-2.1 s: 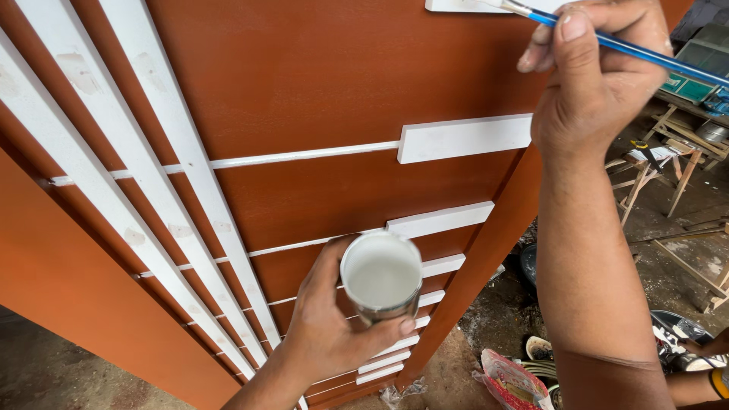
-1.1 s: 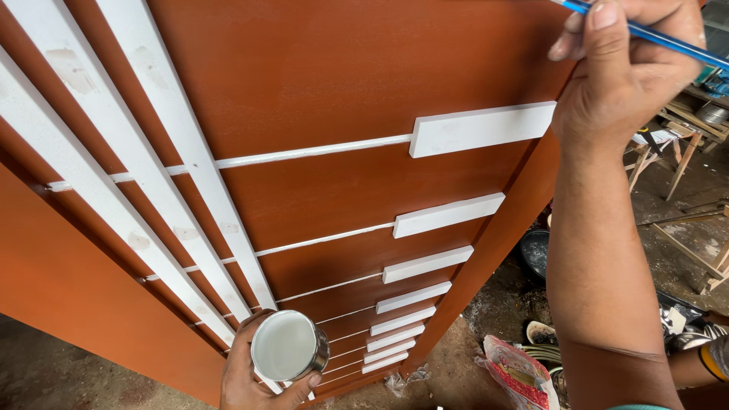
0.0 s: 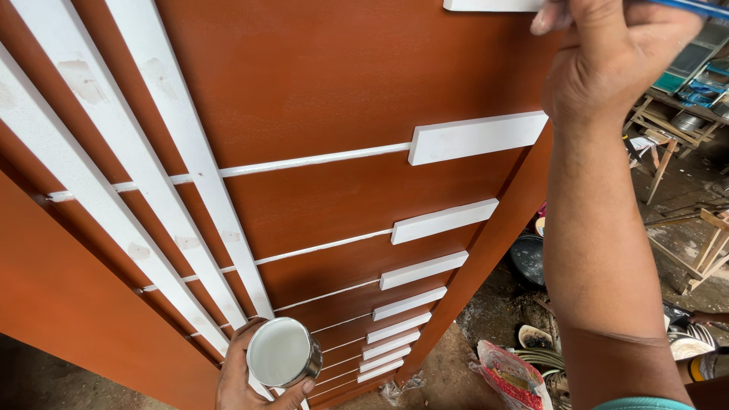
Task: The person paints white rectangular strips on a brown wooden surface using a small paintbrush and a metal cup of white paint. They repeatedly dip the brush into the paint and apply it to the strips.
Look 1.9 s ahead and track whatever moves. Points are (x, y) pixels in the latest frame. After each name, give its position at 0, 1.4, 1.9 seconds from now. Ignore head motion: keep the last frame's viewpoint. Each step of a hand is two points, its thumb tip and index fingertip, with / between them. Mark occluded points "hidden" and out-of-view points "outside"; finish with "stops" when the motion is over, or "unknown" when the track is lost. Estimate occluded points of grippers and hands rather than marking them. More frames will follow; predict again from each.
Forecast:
small blue paintbrush: (689, 6) hidden (691, 23)
right hand: outside outside outside/(596, 7)

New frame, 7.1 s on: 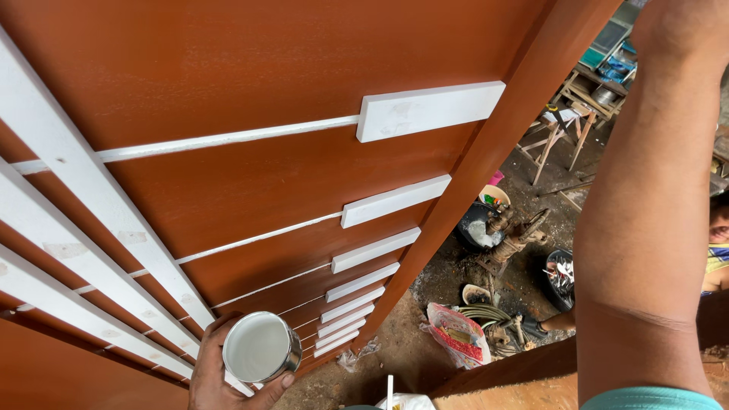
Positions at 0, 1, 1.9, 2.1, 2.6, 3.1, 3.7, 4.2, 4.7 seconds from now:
metal cup of white paint: (261, 348) (258, 344) (279, 343) (309, 332) (285, 364) (296, 384) (284, 374) (275, 369) (267, 372)
small blue paintbrush: hidden hidden hidden (450, 278) (366, 387) (375, 370) (366, 345) (357, 352) (356, 362)
left hand: (290, 370)/(242, 322) (287, 364)/(238, 317) (308, 368)/(262, 318) (331, 365)/(279, 307) (288, 378)/(259, 343) (306, 400)/(269, 355) (305, 401)/(249, 350) (299, 399)/(240, 346) (292, 398)/(230, 351)

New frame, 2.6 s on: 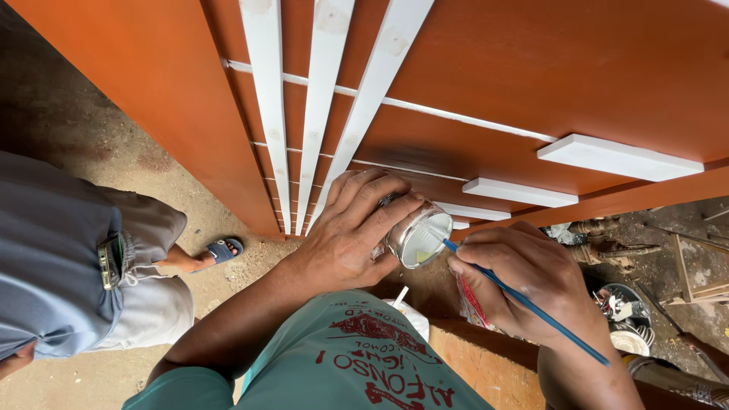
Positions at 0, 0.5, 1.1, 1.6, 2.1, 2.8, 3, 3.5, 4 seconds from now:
metal cup of white paint: (418, 233) (410, 257) (399, 242) (395, 234) (386, 232) (383, 227) (383, 226) (388, 229) (382, 234)
small blue paintbrush: (515, 295) (500, 289) (510, 263) (502, 263) (495, 270) (490, 281) (489, 281) (499, 289) (464, 301)
left hand: (401, 248)/(419, 200) (401, 276)/(410, 217) (399, 276)/(384, 203) (399, 271)/(378, 195) (390, 266)/(369, 194) (384, 257)/(364, 188) (383, 257)/(363, 187) (385, 258)/(368, 190) (368, 255)/(373, 203)
right hand: (454, 269)/(465, 259) (468, 275)/(474, 273) (493, 260)/(494, 258) (493, 266)/(492, 252) (469, 273)/(477, 256) (465, 276)/(482, 261) (465, 277)/(481, 263) (473, 278)/(490, 265) (423, 266)/(425, 254)

